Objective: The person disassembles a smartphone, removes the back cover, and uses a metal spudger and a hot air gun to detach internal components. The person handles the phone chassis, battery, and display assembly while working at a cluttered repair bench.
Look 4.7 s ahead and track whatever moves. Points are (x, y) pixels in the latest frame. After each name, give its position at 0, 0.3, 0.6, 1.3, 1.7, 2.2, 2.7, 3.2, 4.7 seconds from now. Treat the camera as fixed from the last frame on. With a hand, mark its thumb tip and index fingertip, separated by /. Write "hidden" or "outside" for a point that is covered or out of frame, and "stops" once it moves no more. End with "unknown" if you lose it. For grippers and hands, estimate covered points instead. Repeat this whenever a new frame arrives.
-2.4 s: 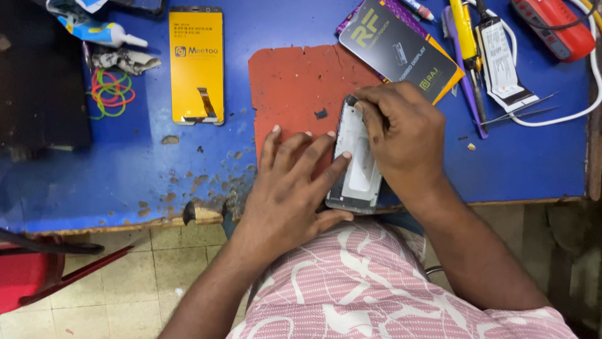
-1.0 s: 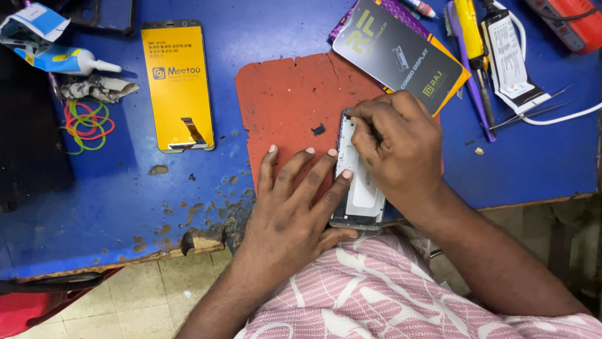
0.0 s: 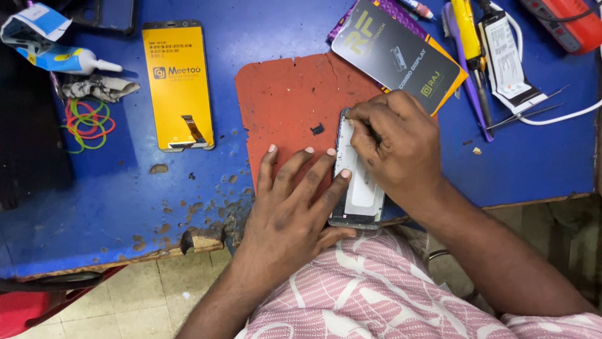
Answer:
small thin metal spudger: (349, 121) (348, 123) (348, 125) (348, 118) (350, 126) (348, 127) (348, 119) (346, 133) (347, 124)

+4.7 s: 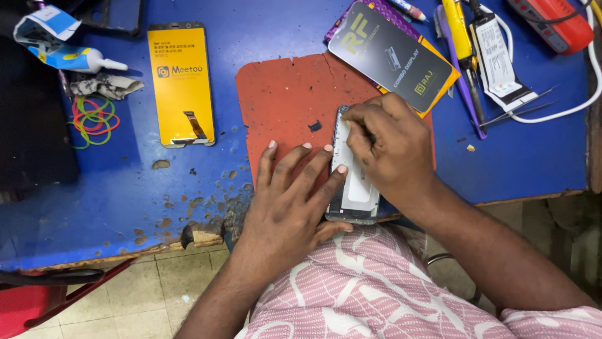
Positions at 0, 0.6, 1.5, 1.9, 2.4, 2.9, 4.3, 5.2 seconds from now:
smartphone chassis: (357, 166) (355, 167) (356, 165) (358, 168) (360, 169) (359, 168) (349, 148) (347, 143)
small thin metal spudger: (345, 121) (344, 129) (341, 145) (340, 156) (344, 148) (338, 166) (329, 160) (326, 158)
left hand: (350, 234)/(342, 170) (351, 234)/(341, 171) (350, 234)/(340, 172) (351, 236)/(332, 177) (354, 235)/(329, 172) (352, 233)/(327, 162) (341, 211)/(309, 142) (337, 205)/(304, 136)
right hand: (352, 128)/(352, 119) (350, 133)/(349, 123) (348, 149)/(347, 138) (347, 155)/(346, 145) (347, 154)/(348, 143) (344, 168)/(345, 158) (335, 163)/(333, 151) (336, 163)/(333, 152)

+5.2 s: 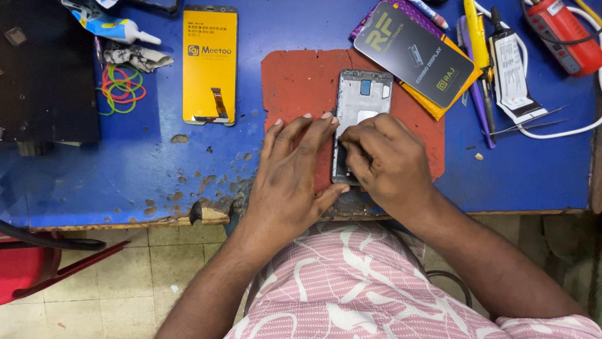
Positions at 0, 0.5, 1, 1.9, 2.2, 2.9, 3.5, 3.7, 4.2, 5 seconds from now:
small thin metal spudger: (340, 142) (341, 152) (338, 165) (339, 168) (337, 180) (335, 178) (338, 171) (337, 175) (337, 177) (419, 148)
left hand: (346, 188)/(325, 116) (343, 188)/(327, 120) (336, 189)/(329, 120) (336, 188)/(330, 120) (334, 190)/(328, 121) (336, 189)/(331, 120) (333, 187)/(329, 117) (333, 186)/(327, 117) (329, 189)/(329, 119) (382, 187)/(353, 124)
right hand: (349, 148)/(348, 136) (350, 158)/(348, 146) (348, 168)/(345, 159) (345, 172)/(345, 162) (341, 183)/(342, 172) (344, 183)/(343, 171) (344, 176)/(346, 165) (342, 181)/(342, 169) (342, 185)/(342, 174) (424, 153)/(428, 149)

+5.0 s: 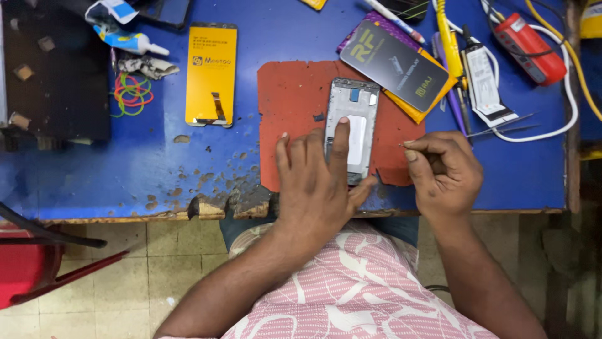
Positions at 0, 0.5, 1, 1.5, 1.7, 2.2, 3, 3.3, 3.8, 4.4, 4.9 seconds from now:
smartphone chassis: (350, 132) (362, 166) (361, 159) (357, 153) (354, 150) (353, 149) (352, 150) (353, 151) (351, 153) (353, 153) (353, 157)
small thin metal spudger: (404, 145) (405, 147) (337, 145) (319, 144) (317, 147) (315, 141) (317, 157) (316, 152) (315, 171) (315, 163) (314, 179)
left hand: (371, 181)/(340, 120) (319, 191)/(358, 127) (322, 190)/(308, 112) (321, 187)/(291, 108) (319, 187)/(291, 107) (319, 186)/(293, 106) (317, 187)/(292, 107) (317, 188)/(294, 108) (313, 189)/(301, 113) stops
right hand: (409, 150)/(412, 145) (408, 153)/(413, 147) (345, 149)/(340, 138) (326, 146)/(322, 136) (325, 147)/(320, 139) (325, 145)/(320, 136) (325, 162)/(318, 151) (328, 160)/(320, 151) (324, 172)/(317, 162) (324, 170)/(319, 159) (325, 183)/(317, 170)

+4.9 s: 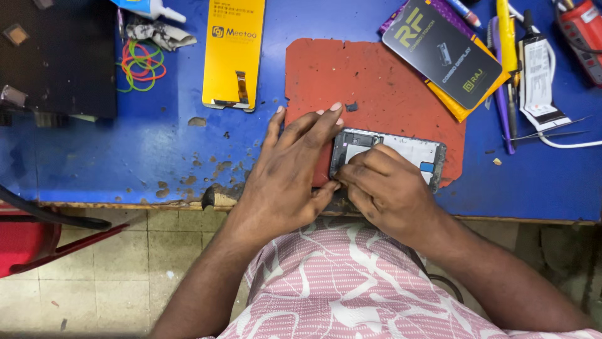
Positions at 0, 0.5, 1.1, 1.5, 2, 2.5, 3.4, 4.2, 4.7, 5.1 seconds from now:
small thin metal spudger: (337, 179) (342, 153) (349, 132) (346, 135) (346, 138) (375, 128) (345, 134) (346, 138) (345, 146) (343, 153)
right hand: (348, 184)/(342, 170) (354, 163)/(350, 152) (363, 141)/(357, 127) (360, 139)/(353, 130) (359, 140)/(351, 131) (381, 132)/(375, 119) (357, 140)/(350, 129) (357, 143)/(351, 134) (356, 151)/(350, 141) (353, 160)/(349, 151)

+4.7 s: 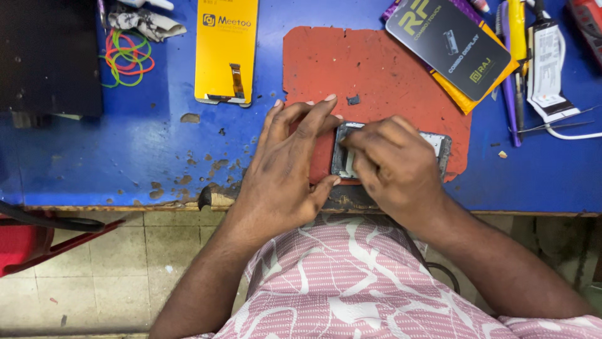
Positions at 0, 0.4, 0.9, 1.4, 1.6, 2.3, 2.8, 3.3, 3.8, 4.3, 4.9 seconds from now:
small thin metal spudger: (344, 146) (343, 154) (338, 174) (341, 166) (338, 174) (339, 170) (338, 177) (339, 157) (340, 155) (345, 134) (350, 129)
left hand: (332, 183)/(328, 94) (334, 184)/(328, 96) (333, 185)/(330, 97) (333, 183)/(330, 97) (332, 183)/(329, 99) (334, 185)/(328, 98) (332, 185)/(329, 98) (331, 185)/(329, 100) (327, 188)/(341, 174) (333, 189)/(344, 176) (332, 191)/(343, 181)
right hand: (356, 151)/(350, 141) (353, 160)/(349, 151) (351, 179)/(345, 166) (353, 172)/(347, 163) (352, 180)/(346, 167) (351, 177)/(344, 166) (346, 185)/(343, 173) (347, 162)/(347, 152) (346, 158)/(348, 147) (353, 139)/(352, 130) (356, 133)/(360, 125)

